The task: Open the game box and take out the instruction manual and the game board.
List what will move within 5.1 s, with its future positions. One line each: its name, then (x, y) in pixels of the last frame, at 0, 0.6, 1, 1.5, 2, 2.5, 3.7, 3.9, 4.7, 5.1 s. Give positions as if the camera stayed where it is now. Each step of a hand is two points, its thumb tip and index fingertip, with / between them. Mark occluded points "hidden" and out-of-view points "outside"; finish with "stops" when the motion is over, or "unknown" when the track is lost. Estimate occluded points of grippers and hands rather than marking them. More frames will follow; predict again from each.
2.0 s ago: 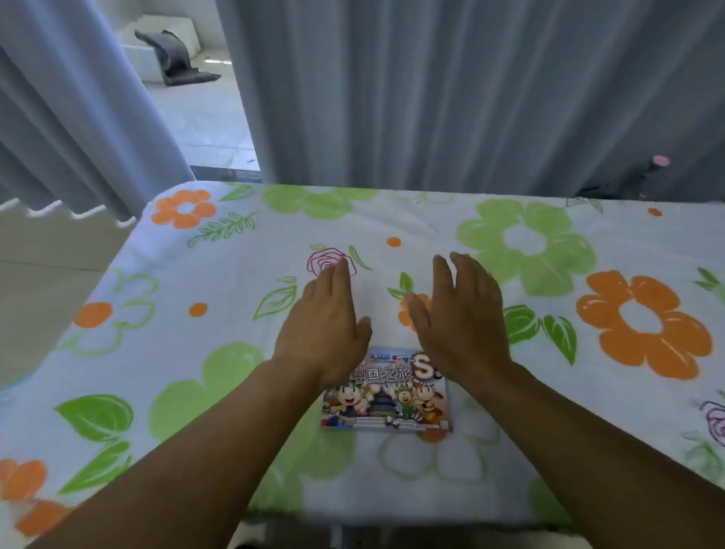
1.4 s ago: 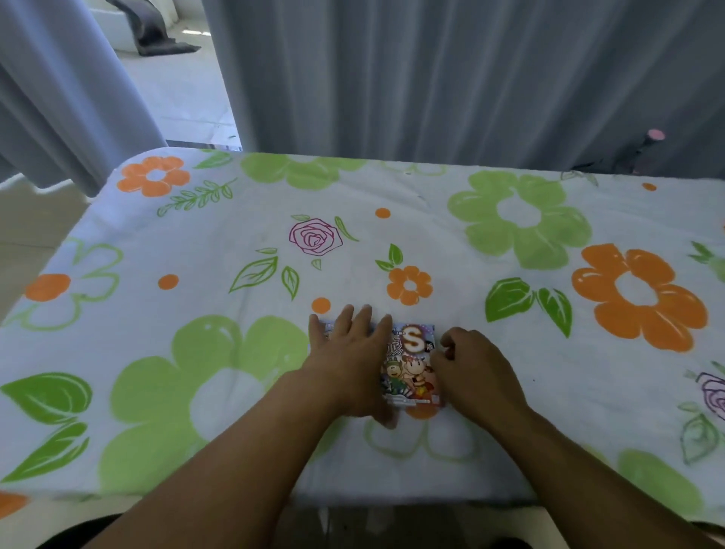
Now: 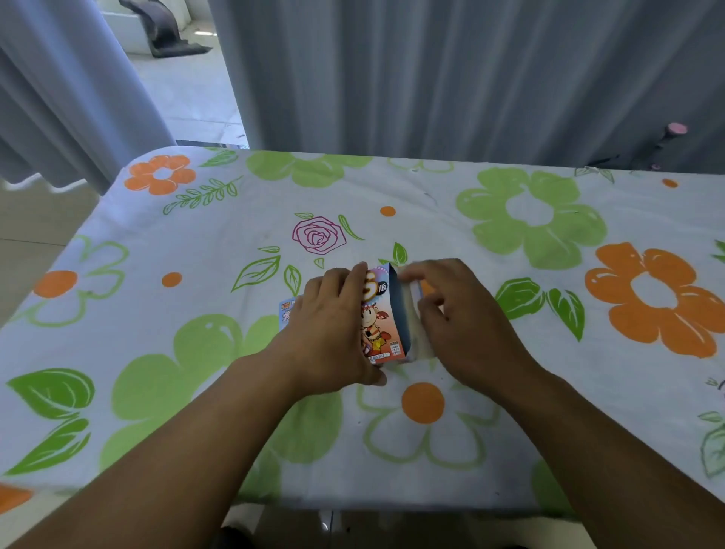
cardboard game box: (360, 317) (344, 319) (360, 321) (415, 316) (474, 333) (553, 355) (530, 383) stops
blue plastic tray: hidden hidden (473, 351) (568, 341) (664, 319) (648, 316) (576, 369) (563, 357) stops
folding paper game board: hidden hidden (453, 320) (532, 314) (638, 291) (618, 288) (549, 336) (548, 336) (556, 297) (411, 284)
left hand: (389, 380)/(363, 255) (389, 369)/(391, 249) (411, 375)/(408, 258) (471, 377)/(462, 258) (537, 394)/(523, 286) (611, 410)/(590, 312) (524, 337)/(494, 304) (526, 331)/(506, 320) (489, 287)/(491, 276) (364, 285)/(350, 234)
right hand: (424, 297)/(399, 277) (405, 325)/(423, 315) (466, 318)/(470, 317) (566, 309)/(560, 311) (697, 298)/(692, 298) (673, 298)/(665, 298) (592, 325)/(607, 330) (585, 324)/(604, 336) (608, 281)/(616, 291) (489, 267)/(488, 315)

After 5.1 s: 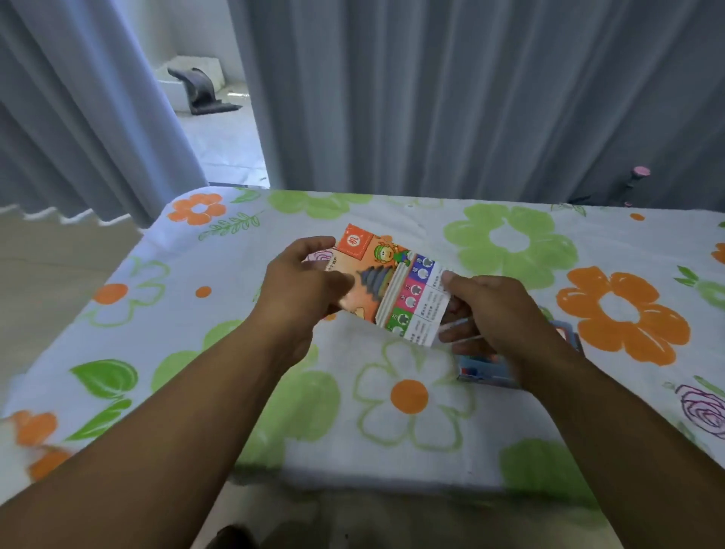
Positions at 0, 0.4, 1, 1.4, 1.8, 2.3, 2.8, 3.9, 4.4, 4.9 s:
folding paper game board: (387, 284) (320, 332) (338, 323) (356, 327) (362, 328) (367, 322) (367, 311) (369, 320) (336, 334) (330, 355)
left hand: (351, 283)/(342, 247) (303, 290)/(309, 262) (287, 289)/(294, 260) (296, 310)/(315, 277) (304, 326)/(319, 279) (312, 323)/(336, 276) (305, 320)/(295, 321) (307, 289)/(294, 307) (260, 303)/(257, 281) (280, 344)/(272, 310)
right hand: (445, 271)/(447, 308) (375, 265)/(363, 286) (391, 287)/(399, 283) (401, 275)/(415, 271) (404, 273)/(419, 272) (408, 270)/(425, 273) (415, 263)/(430, 274) (422, 270)/(415, 274) (412, 298)/(410, 300) (402, 337)/(418, 326)

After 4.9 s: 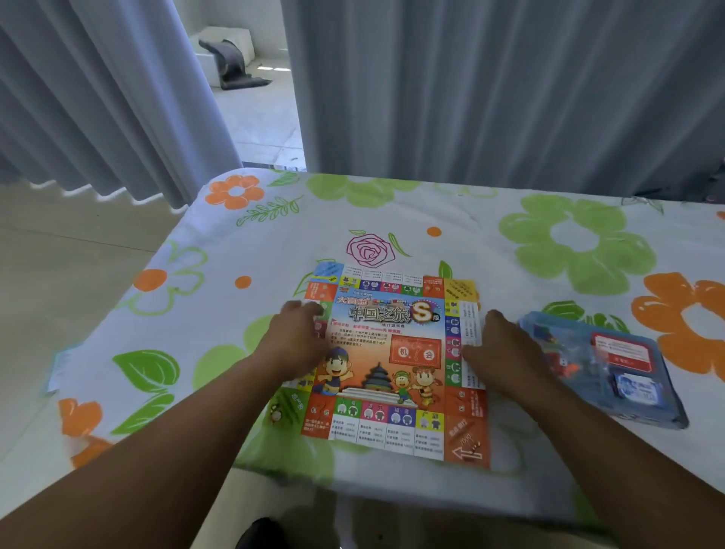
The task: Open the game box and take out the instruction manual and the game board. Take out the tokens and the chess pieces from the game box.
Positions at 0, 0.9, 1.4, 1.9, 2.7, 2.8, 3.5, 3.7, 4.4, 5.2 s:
small blue cards: (638, 389) (638, 389) (638, 389) (638, 389) (638, 389) (638, 389) (638, 389) (636, 390) (668, 374) (637, 389)
left hand: (329, 345)/(319, 306) (397, 421)/(386, 344) (400, 419)/(393, 343) (500, 375)/(482, 318) (619, 389)/(616, 364) (623, 388)/(613, 365) (620, 388)/(613, 364) (621, 390)/(614, 363) (644, 388)/(626, 336) (603, 377)/(591, 356)
right hand: (463, 345)/(481, 334) (423, 397)/(436, 350) (425, 391)/(436, 348) (526, 356)/(538, 353) (649, 390)/(669, 388) (652, 389)/(672, 386) (628, 388)/(641, 373) (634, 389)/(646, 378) (680, 374)/(689, 373) (646, 393)/(661, 378)

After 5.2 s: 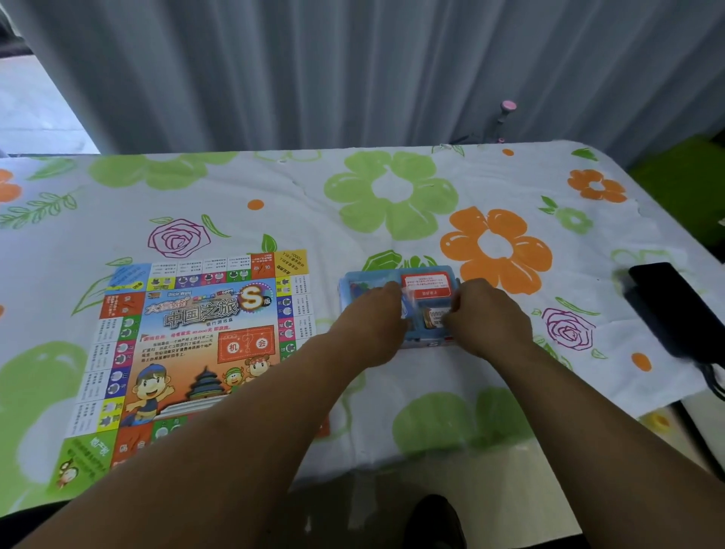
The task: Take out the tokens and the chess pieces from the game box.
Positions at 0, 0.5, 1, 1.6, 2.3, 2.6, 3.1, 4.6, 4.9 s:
small blue cards: (434, 318) (431, 320) (430, 321) (437, 314) (415, 297) (392, 296) (299, 297) (134, 315) (133, 317)
left hand: (405, 316)/(398, 299) (406, 319)/(400, 300) (406, 319)/(401, 298) (408, 319)/(406, 299) (422, 309)/(421, 291) (399, 313)/(395, 295) (310, 316)/(302, 302) (102, 312)/(105, 317) (95, 309)/(88, 308)
right hand: (445, 319)/(457, 302) (433, 320)/(445, 311) (418, 324)/(441, 307) (436, 312)/(447, 304) (426, 306)/(429, 298) (404, 299)/(401, 294) (309, 290)/(305, 289) (142, 306)/(151, 312) (170, 295)/(178, 309)

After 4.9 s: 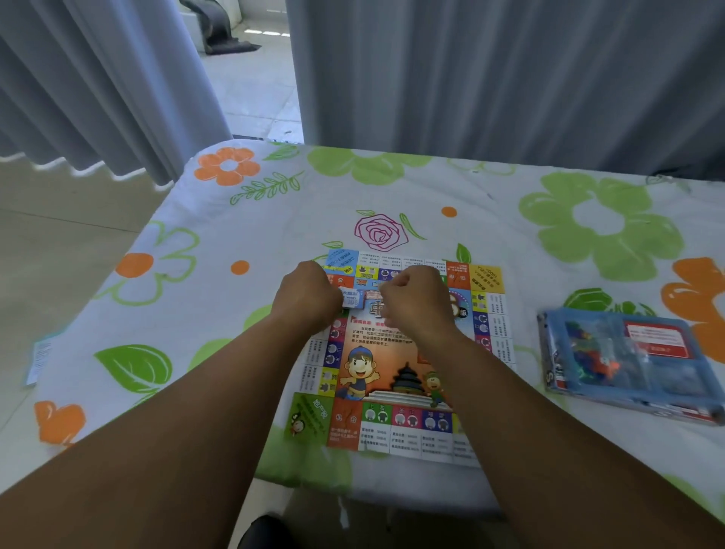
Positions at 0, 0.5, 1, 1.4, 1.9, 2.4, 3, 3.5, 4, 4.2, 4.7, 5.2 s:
small red cards: (656, 340) (656, 340) (656, 340) (645, 340) (628, 334) (630, 330) (548, 285) (451, 315) (442, 321) (455, 322) (442, 321) (442, 321)
left hand: (331, 285)/(326, 283) (468, 279)/(461, 256) (624, 376)/(612, 302) (614, 388)/(617, 319) (633, 388)/(618, 338) (607, 320)/(608, 337) (526, 288)/(513, 300) (435, 335)/(424, 326) (423, 315)/(417, 324) (443, 314)/(442, 322) (556, 314)/(546, 312) (599, 334)/(591, 334)
right hand: (386, 286)/(391, 301) (531, 285)/(531, 295) (694, 338)/(679, 341) (665, 342)/(681, 349) (633, 339)/(660, 345) (636, 336)/(653, 344) (601, 301)/(593, 306) (486, 323)/(481, 330) (477, 320)/(481, 325) (507, 311)/(509, 319) (626, 323)/(624, 331) (657, 344)/(660, 349)

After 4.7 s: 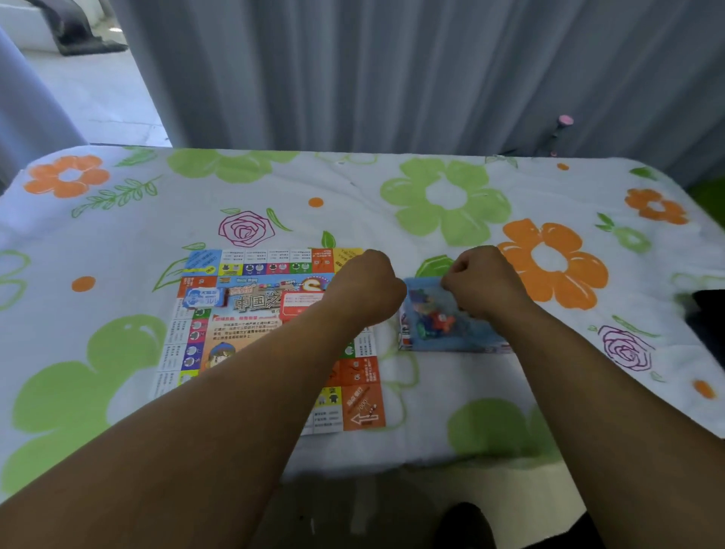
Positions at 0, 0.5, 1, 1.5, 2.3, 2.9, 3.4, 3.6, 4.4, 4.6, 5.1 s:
small clear plastic bag: hidden (457, 304) (457, 305) (447, 276) (308, 297) (240, 303) (234, 307) (233, 326) (215, 369) (217, 370) (219, 363)
left hand: (390, 281)/(386, 281) (426, 293)/(424, 294) (427, 298)/(432, 295) (456, 319)/(444, 264) (337, 312)/(300, 291) (276, 311)/(226, 312) (263, 327)/(224, 322) (245, 354)/(221, 335) (186, 398)/(200, 375) (195, 392)/(206, 356) (179, 380)/(216, 343)
right hand: (450, 281)/(451, 287) (476, 294)/(480, 298) (480, 302)/(478, 309) (462, 261)/(464, 259) (304, 286)/(310, 282) (235, 279)/(240, 297) (216, 328)/(227, 331) (231, 328)/(235, 335) (210, 368)/(218, 380) (213, 365)/(221, 376) (242, 359)/(242, 369)

